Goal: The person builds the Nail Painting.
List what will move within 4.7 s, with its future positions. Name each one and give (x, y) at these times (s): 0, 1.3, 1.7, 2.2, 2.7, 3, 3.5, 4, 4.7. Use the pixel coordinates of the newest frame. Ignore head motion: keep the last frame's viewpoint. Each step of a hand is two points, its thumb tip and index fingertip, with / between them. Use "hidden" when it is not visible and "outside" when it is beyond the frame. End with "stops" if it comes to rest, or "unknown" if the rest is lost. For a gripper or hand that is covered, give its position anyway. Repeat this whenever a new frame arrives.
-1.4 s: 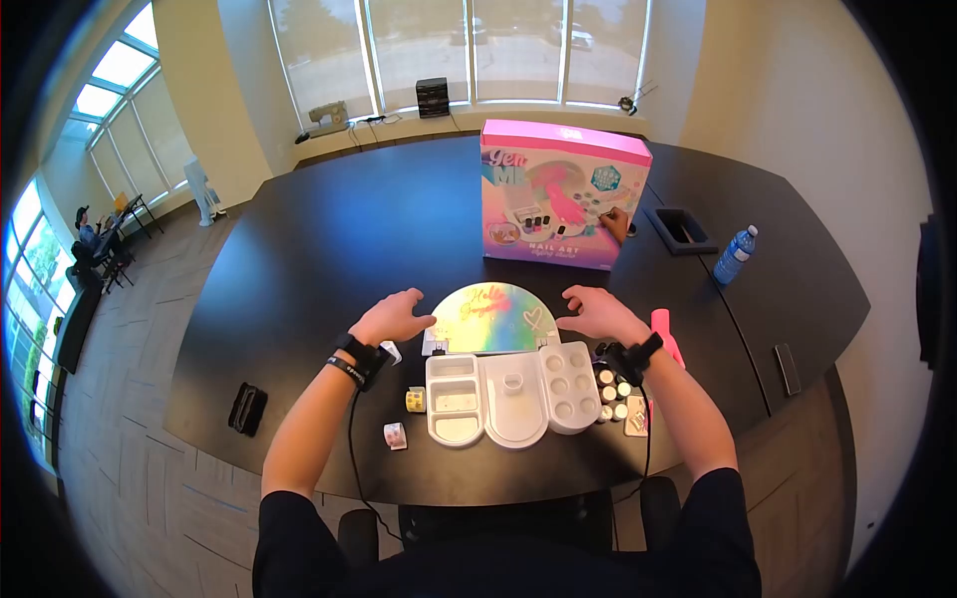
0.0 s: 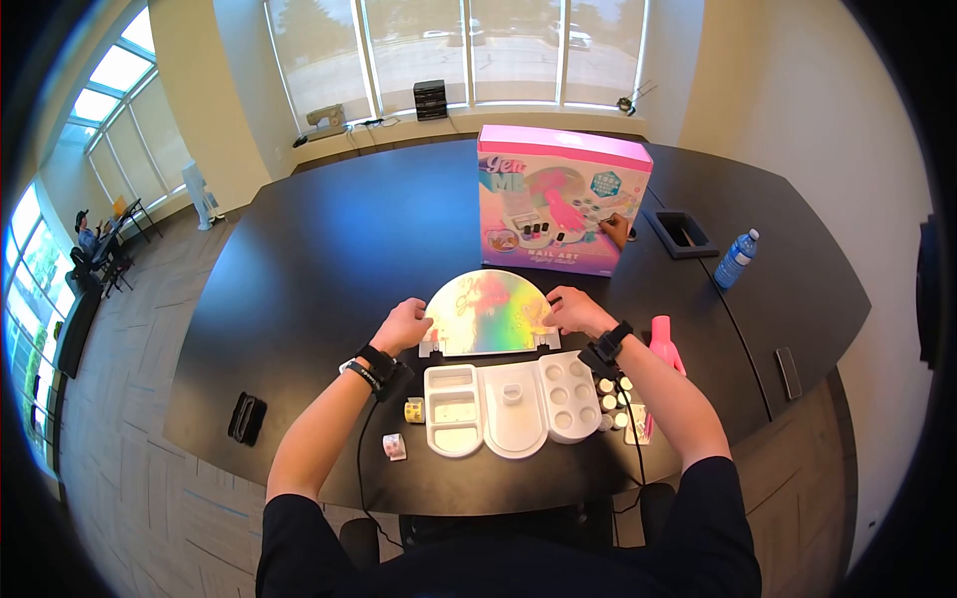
holographic semicircular backdrop panel: (489, 312) (505, 321) (507, 331) (506, 339) (507, 345) stops
left hand: (430, 316)/(419, 301) (434, 331)/(433, 325) (436, 341)/(434, 337) (439, 354)/(436, 347) (441, 369)/(445, 353) (440, 369)/(449, 351) (442, 370)/(449, 352) (441, 367)/(448, 352) (439, 370)/(444, 362)
right hand: (538, 322)/(545, 304) (570, 316)/(571, 310) (572, 329)/(573, 322) (573, 335)/(572, 329) (579, 344)/(576, 336) (578, 349)/(569, 339) (577, 350)/(569, 341) stops

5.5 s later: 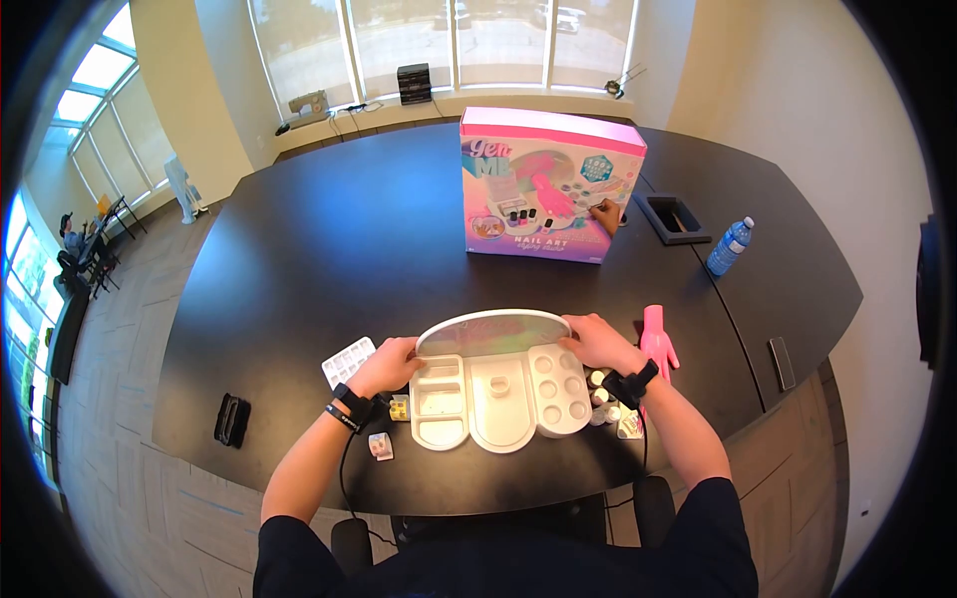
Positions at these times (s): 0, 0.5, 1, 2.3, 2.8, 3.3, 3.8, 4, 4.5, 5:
pink mannequin hand: (656, 338) (656, 338) (656, 338) (656, 338) (658, 346) (660, 346) (669, 341) (671, 336) (591, 374) (520, 394)
left hand: (423, 359)/(426, 347) (424, 358)/(424, 346) (412, 377)/(412, 345) (441, 434)/(449, 409) (441, 435)/(448, 410) (444, 434)/(449, 411) (443, 434)/(449, 409) (443, 434)/(449, 409) (455, 431)/(459, 402) (500, 436)/(494, 376)
right hand: (560, 339)/(554, 327) (561, 339)/(557, 326) (586, 344)/(588, 308) (646, 363)/(662, 322) (648, 363)/(665, 322) (652, 362)/(668, 320) (660, 356)/(681, 314) (663, 355)/(682, 309) (587, 401)/(598, 334) (522, 418)/(532, 349)

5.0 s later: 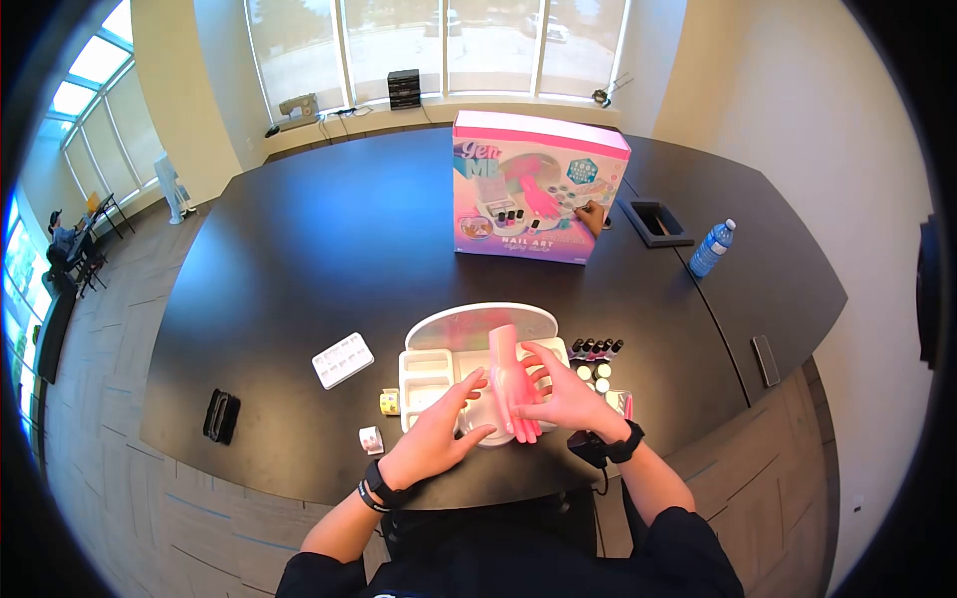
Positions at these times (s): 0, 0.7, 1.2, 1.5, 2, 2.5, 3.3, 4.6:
pink mannequin hand: (510, 383) (496, 382) (489, 385) stops
left hand: (491, 426)/(484, 367) (490, 429)/(479, 368) (476, 427)/(470, 375) (473, 428)/(470, 376) (471, 426)/(470, 375) (470, 426)/(470, 373) (472, 425)/(477, 366) (452, 427)/(454, 387)
right hand: (511, 409)/(520, 343) (498, 398)/(506, 349) (499, 394)/(500, 357) (499, 393)/(499, 357) (496, 394)/(495, 360) (498, 394)/(497, 361) (493, 396)/(493, 360) (509, 412)/(509, 365)

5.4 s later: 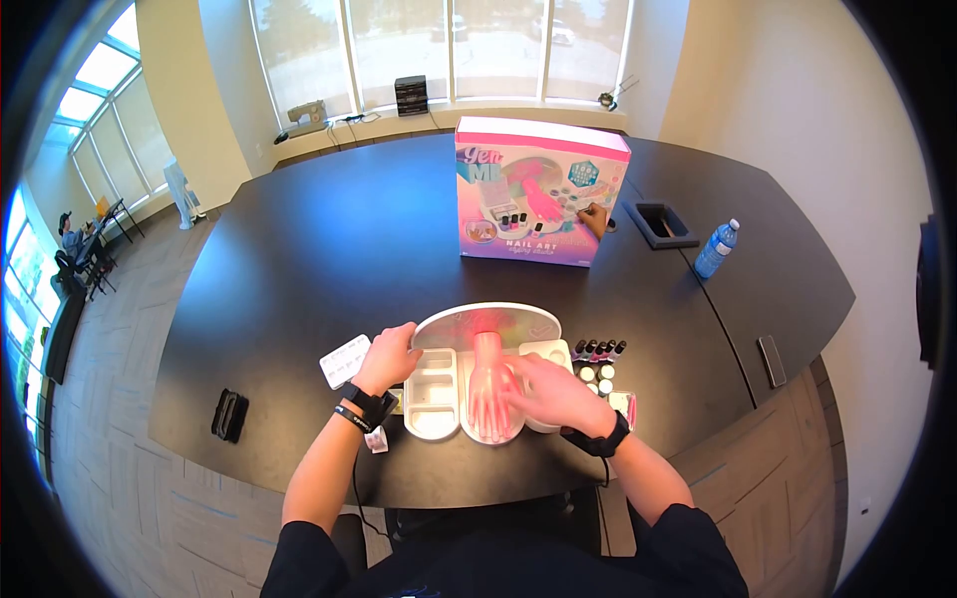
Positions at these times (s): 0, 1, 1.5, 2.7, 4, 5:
left hand: (417, 347)/(415, 334) (416, 344)/(412, 338) (417, 345)/(413, 334) (417, 354)/(409, 319) (448, 447)/(449, 431) (448, 441)/(451, 430)
right hand: (503, 393)/(502, 350) (555, 326)/(560, 321) (561, 328)/(560, 317) (555, 334)/(563, 305) (589, 411)/(593, 393) (575, 424)/(577, 410)

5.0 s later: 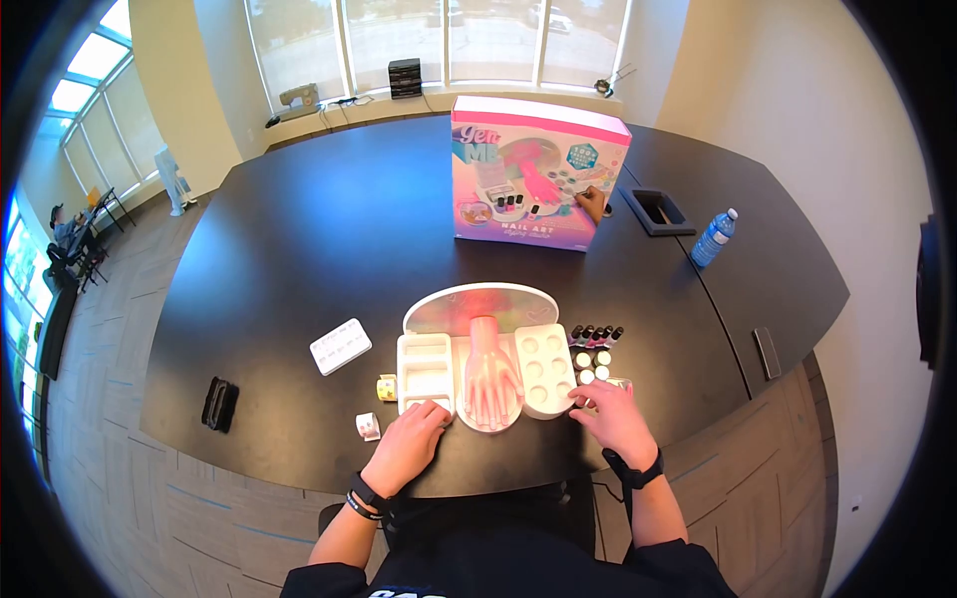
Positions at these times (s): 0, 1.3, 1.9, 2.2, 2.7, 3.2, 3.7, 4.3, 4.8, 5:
white compartmented fake nail case: (341, 345) (341, 345) (348, 343) (347, 342) (342, 329) (379, 322) (410, 329) (420, 334) stops
left hand: (443, 429)/(445, 418) (358, 381)/(350, 356) (344, 365)/(333, 319) (346, 366)/(329, 317) (336, 329)/(331, 315) (364, 324)/(363, 310) (393, 332)/(391, 319) (403, 337)/(400, 326) stops
right hand: (572, 411)/(573, 397) (597, 349)/(600, 340) (571, 377)/(577, 369) (566, 381)/(572, 373) (566, 384)/(572, 376) unknown

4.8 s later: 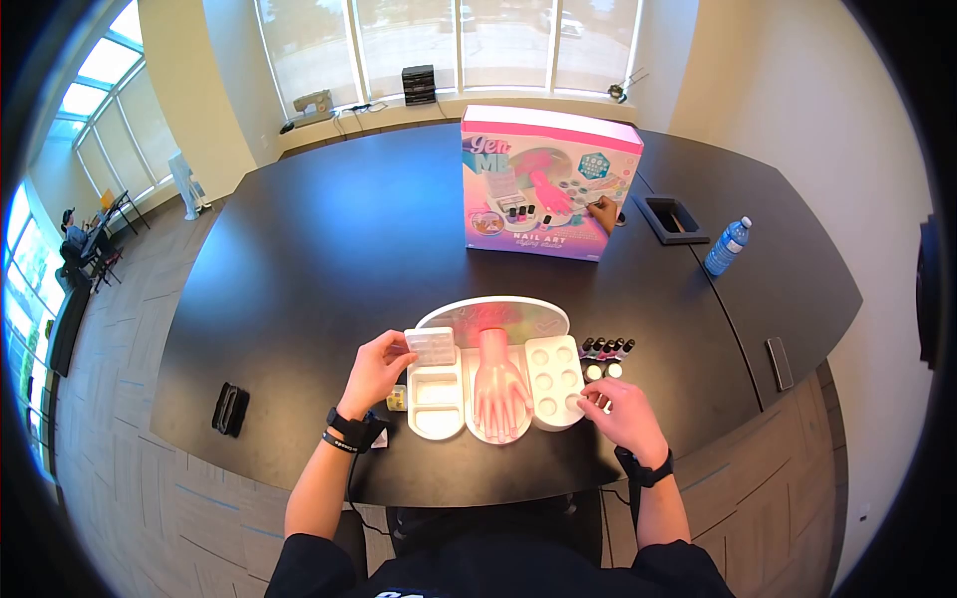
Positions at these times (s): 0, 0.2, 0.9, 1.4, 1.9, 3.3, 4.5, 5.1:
yellow sticker roll: (396, 399) (396, 399) (396, 399) (395, 397) (390, 393) (420, 389) stops
left hand: (413, 351)/(410, 342) (413, 355)/(410, 341) (385, 396)/(383, 368) (400, 410)/(403, 375) (394, 404)/(396, 381) (422, 395)/(426, 377) (379, 409)/(380, 387) (376, 438)/(377, 418)
right hand: (581, 400)/(587, 392) (580, 400)/(587, 393) (579, 400)/(583, 394) (620, 387)/(619, 381) (636, 380)/(632, 377) (609, 395)/(607, 387) stops

